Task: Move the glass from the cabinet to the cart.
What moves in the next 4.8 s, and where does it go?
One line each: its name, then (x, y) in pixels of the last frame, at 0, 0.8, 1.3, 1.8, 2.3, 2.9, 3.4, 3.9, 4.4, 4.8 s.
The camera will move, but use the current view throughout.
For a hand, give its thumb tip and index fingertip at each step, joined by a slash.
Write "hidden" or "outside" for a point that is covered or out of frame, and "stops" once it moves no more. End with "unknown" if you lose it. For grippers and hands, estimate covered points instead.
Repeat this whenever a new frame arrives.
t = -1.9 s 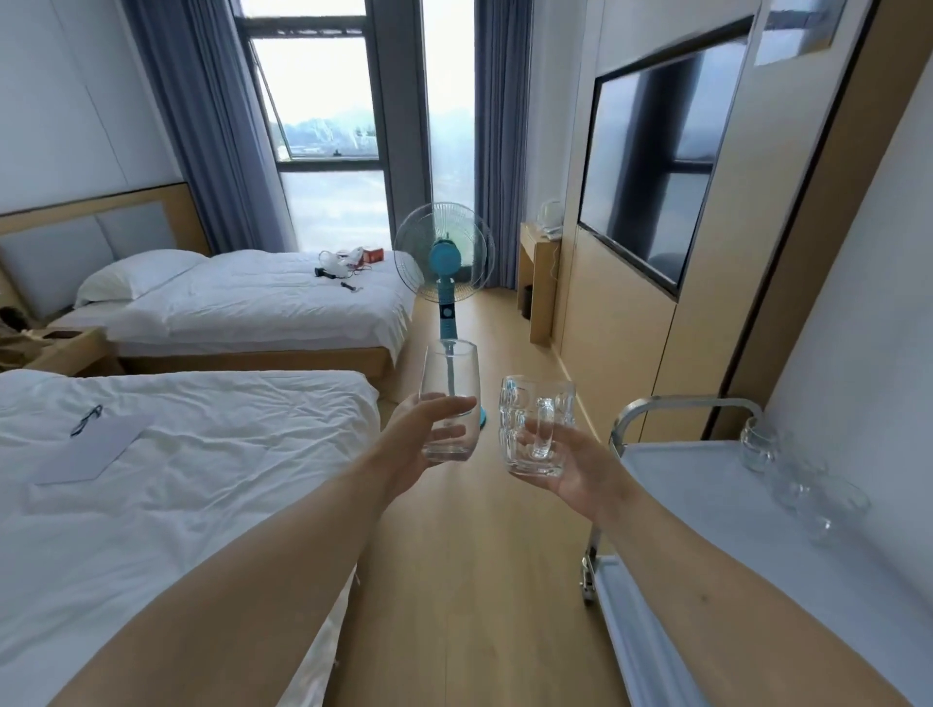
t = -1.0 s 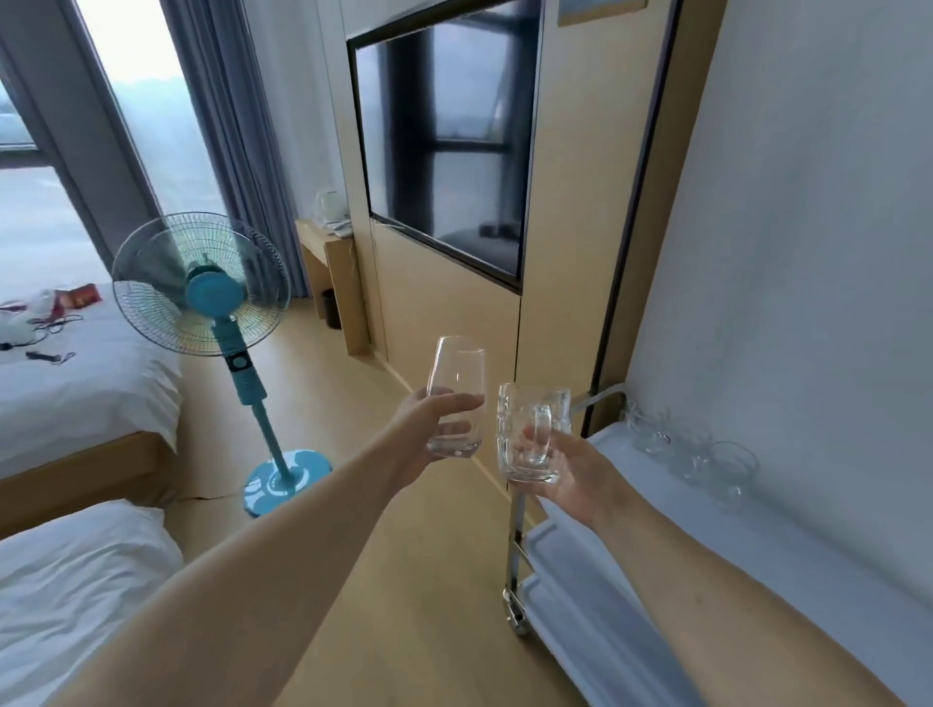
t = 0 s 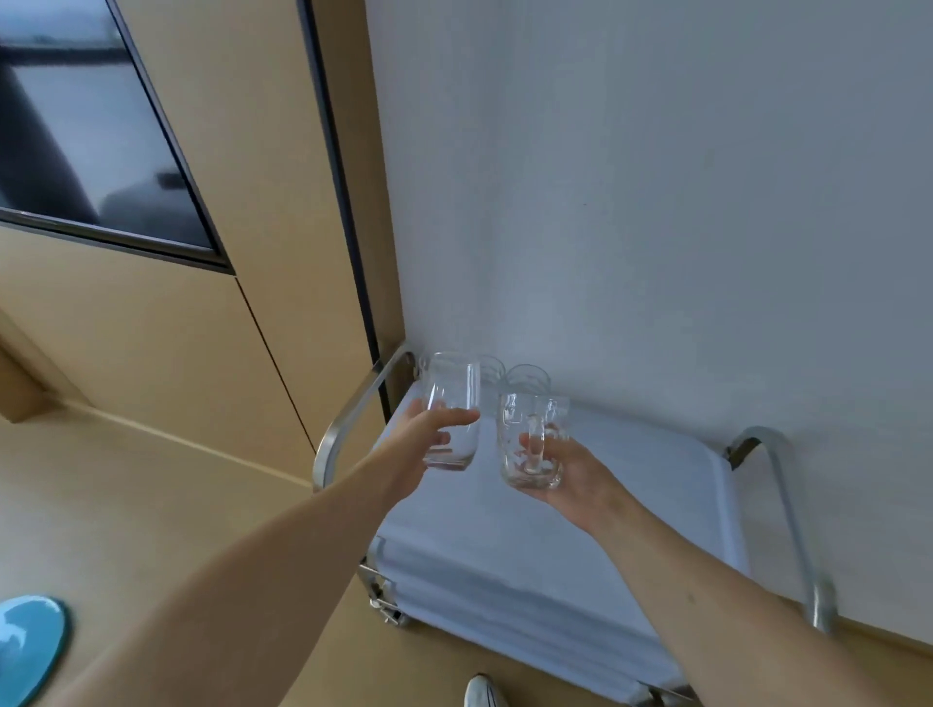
smooth clear glass tumbler: (450, 413) (506, 427) (504, 436) (503, 448) (503, 450) (503, 450) (503, 451) (496, 451) (474, 447) (448, 481)
dimpled glass mug with handle: (532, 439) (564, 456) (559, 467) (564, 481) (562, 472) (580, 411) stops
left hand: (482, 414)/(455, 405) (524, 449)/(495, 422) (518, 466)/(497, 428) (513, 477)/(497, 434) (511, 479)/(497, 434) (512, 481)/(497, 433) (511, 482)/(496, 434) (502, 483)/(489, 438) (485, 482)/(467, 436) (468, 526)/(440, 468)
right hand: (522, 444)/(520, 438) (545, 469)/(571, 442) (528, 488)/(567, 449) (558, 505)/(572, 466) (524, 473)/(582, 443) (570, 429)/(582, 382) (559, 423)/(576, 376) (556, 437)/(593, 400) (501, 493)/(532, 477) (491, 541)/(517, 514)

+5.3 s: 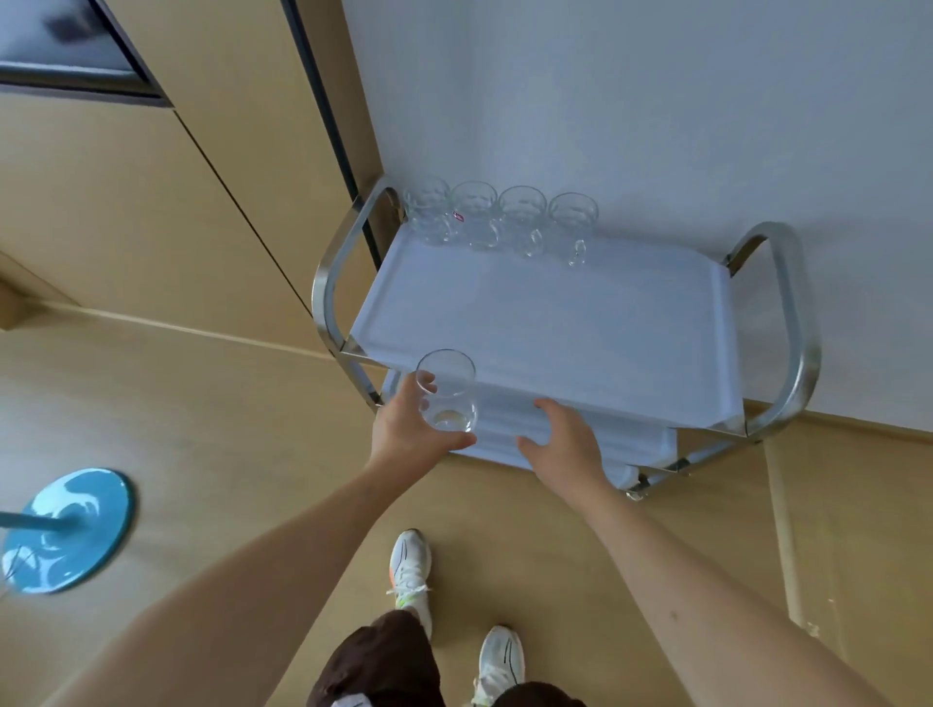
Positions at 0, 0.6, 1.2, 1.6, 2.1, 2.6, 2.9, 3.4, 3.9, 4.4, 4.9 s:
smooth clear glass tumbler: (448, 392) (443, 428) (456, 399) (470, 374) (474, 365) (472, 360) (472, 336) (464, 299) (461, 297) (461, 296) hidden
left hand: (476, 437)/(437, 381) (465, 460)/(435, 420) (470, 426)/(446, 393) (484, 397)/(462, 368) (489, 382)/(463, 350) (478, 385)/(458, 343) (446, 358)/(441, 341) (452, 368)/(446, 347) (453, 367)/(447, 346) (452, 367)/(445, 348) (445, 396)/(436, 378)
right hand: (519, 435)/(537, 400) (493, 459)/(506, 427) (491, 423)/(502, 398) (499, 392)/(511, 367) (494, 380)/(504, 360) (463, 369)/(482, 344) (461, 339)/(485, 316) (451, 299)/(478, 281) (449, 296)/(475, 280) (461, 323)/(487, 301) (461, 394)/(480, 374)

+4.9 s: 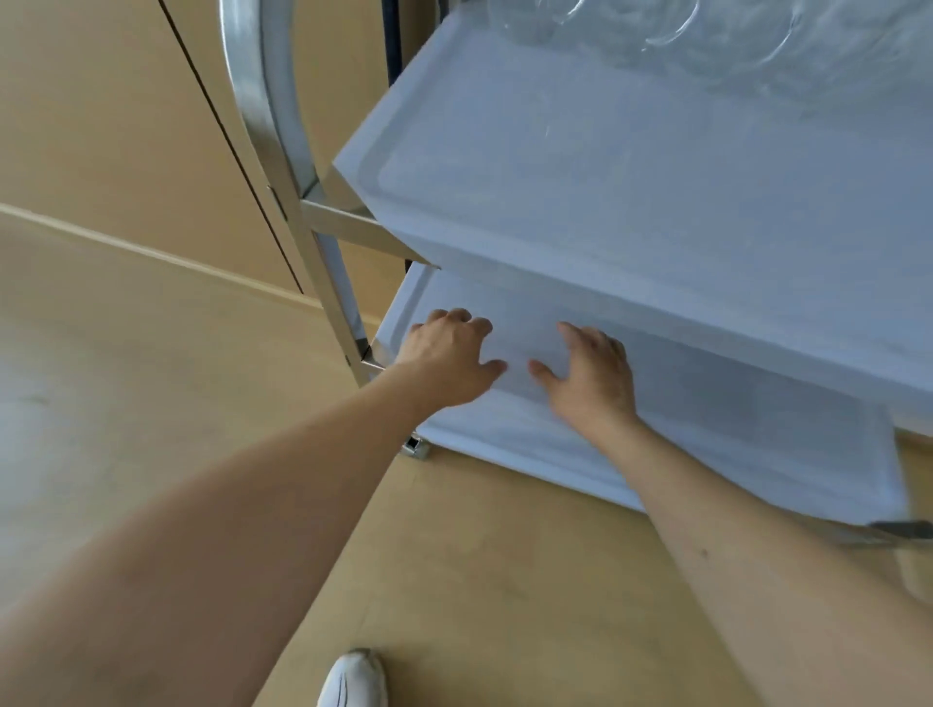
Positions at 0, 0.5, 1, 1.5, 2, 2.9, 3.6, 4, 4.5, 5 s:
left hand: (505, 358)/(484, 325) (655, 343)/(581, 258) unknown
right hand: (532, 357)/(565, 327) (741, 450)/(771, 374) unknown

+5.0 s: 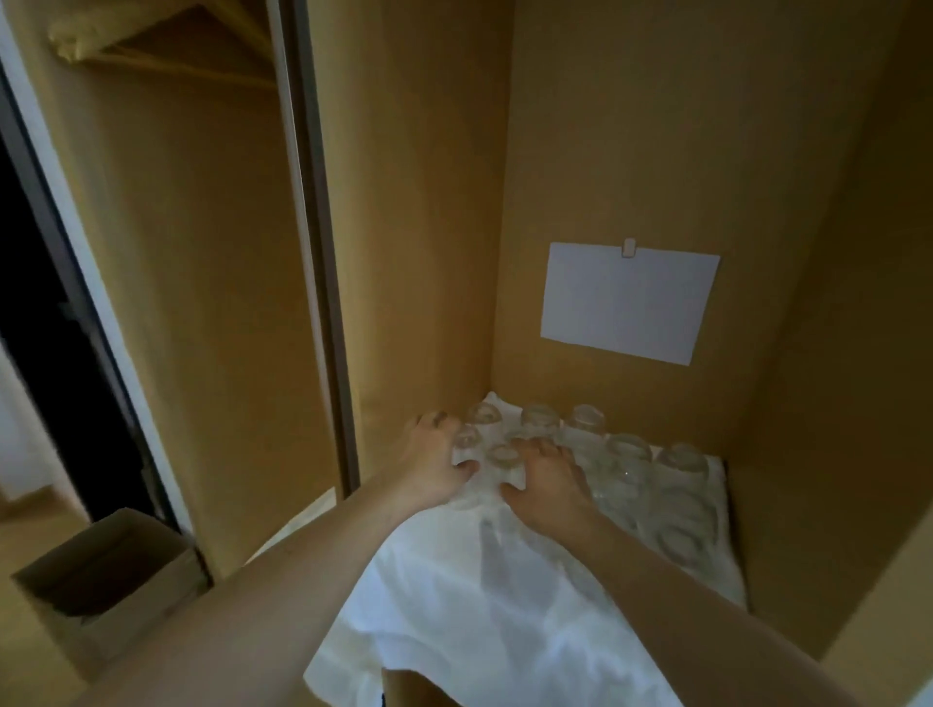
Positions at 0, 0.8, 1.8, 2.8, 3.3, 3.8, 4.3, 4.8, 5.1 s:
dimpled glass mug with handle: (539, 424) (539, 424) (542, 421) (539, 335) (528, 331) (532, 335) (715, 449) hidden hidden
smooth clear glass tumbler: (586, 426) (586, 426) (573, 425) (622, 358) (625, 364) (663, 405) outside hidden hidden
left hand: (478, 460)/(465, 430) (521, 427)/(519, 398) (536, 432)/(564, 415) (546, 332)/(521, 321) (519, 341)/(526, 335) (524, 366)/(556, 353) (688, 526)/(767, 471) unknown
right hand: (499, 481)/(509, 443) (556, 440)/(579, 414) (571, 444)/(575, 397) (600, 354)/(653, 370) (596, 365)/(660, 381) (594, 409)/(676, 420) (803, 566)/outside unknown

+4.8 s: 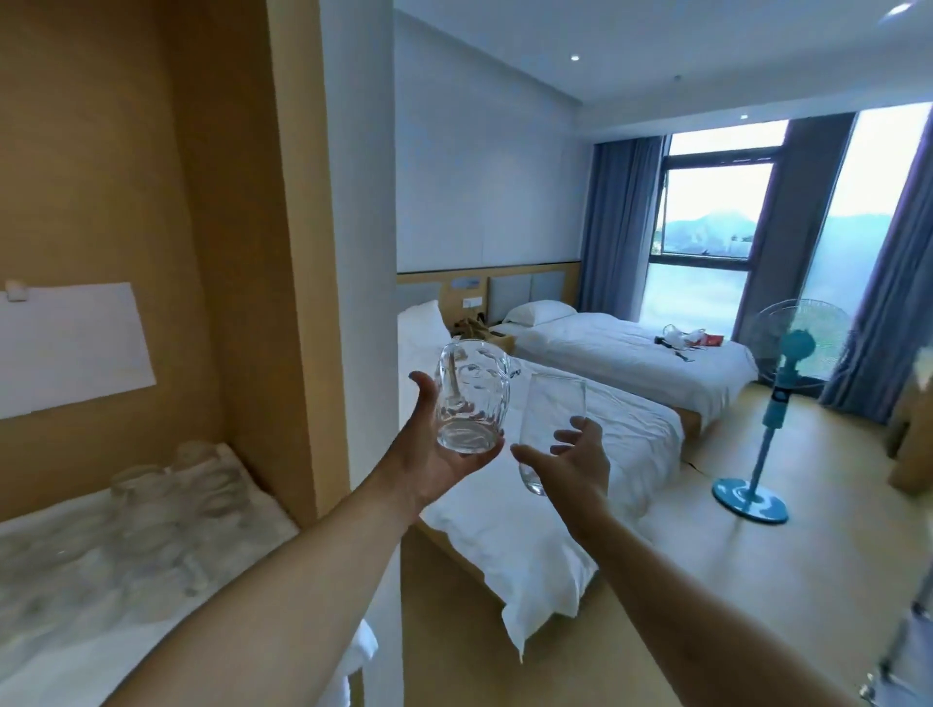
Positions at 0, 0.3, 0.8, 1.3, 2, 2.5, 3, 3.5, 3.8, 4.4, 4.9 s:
dimpled glass mug with handle: (472, 396) (592, 404) (717, 432) (777, 422) (804, 433) (865, 457) outside outside outside outside outside
smooth clear glass tumbler: (551, 433) (678, 446) (813, 480) (868, 466) (886, 474) outside outside outside outside outside outside
left hand: (429, 367)/(482, 393) (592, 392)/(603, 404) (735, 426)/(741, 434) (793, 407)/(798, 421) (824, 423)/(820, 429) (893, 456)/(876, 451) outside outside outside outside outside
right hand: (510, 443)/(567, 418) (637, 454)/(692, 433) (768, 481)/(830, 473) (820, 460)/(893, 468) (845, 467)/(921, 483) (908, 488)/outside outside outside outside outside outside

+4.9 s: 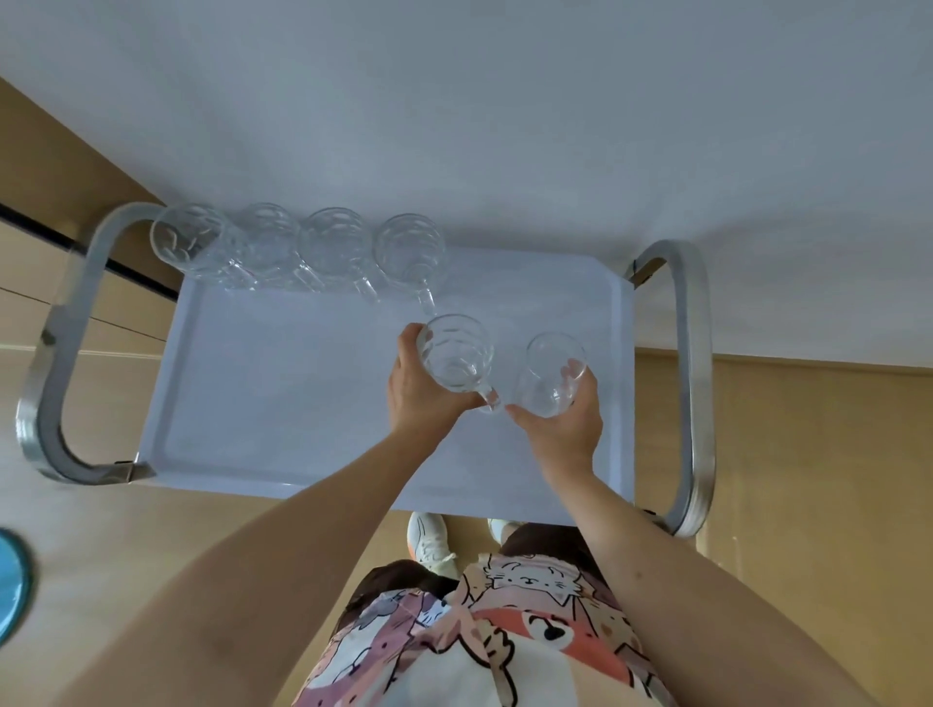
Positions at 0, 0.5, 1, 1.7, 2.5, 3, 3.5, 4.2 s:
dimpled glass mug with handle: (456, 356) (449, 371) (463, 357) (498, 270) (488, 262) stops
smooth clear glass tumbler: (553, 375) (556, 391) (556, 401) (556, 408) (556, 407) (555, 391) (523, 450) (510, 578)
left hand: (501, 398)/(433, 330) (461, 423)/(412, 330) (450, 401)/(470, 318) (482, 306)/(516, 230) (499, 305)/(497, 208) (472, 318)/(455, 230) (418, 417)/(400, 347) (403, 591)/(366, 517)
right hand: (506, 402)/(563, 364) (509, 419)/(563, 383) (511, 427)/(568, 386) (515, 430)/(568, 387) (515, 429)/(569, 382) (511, 421)/(570, 384) (472, 483)/(542, 441) (463, 626)/(529, 563)

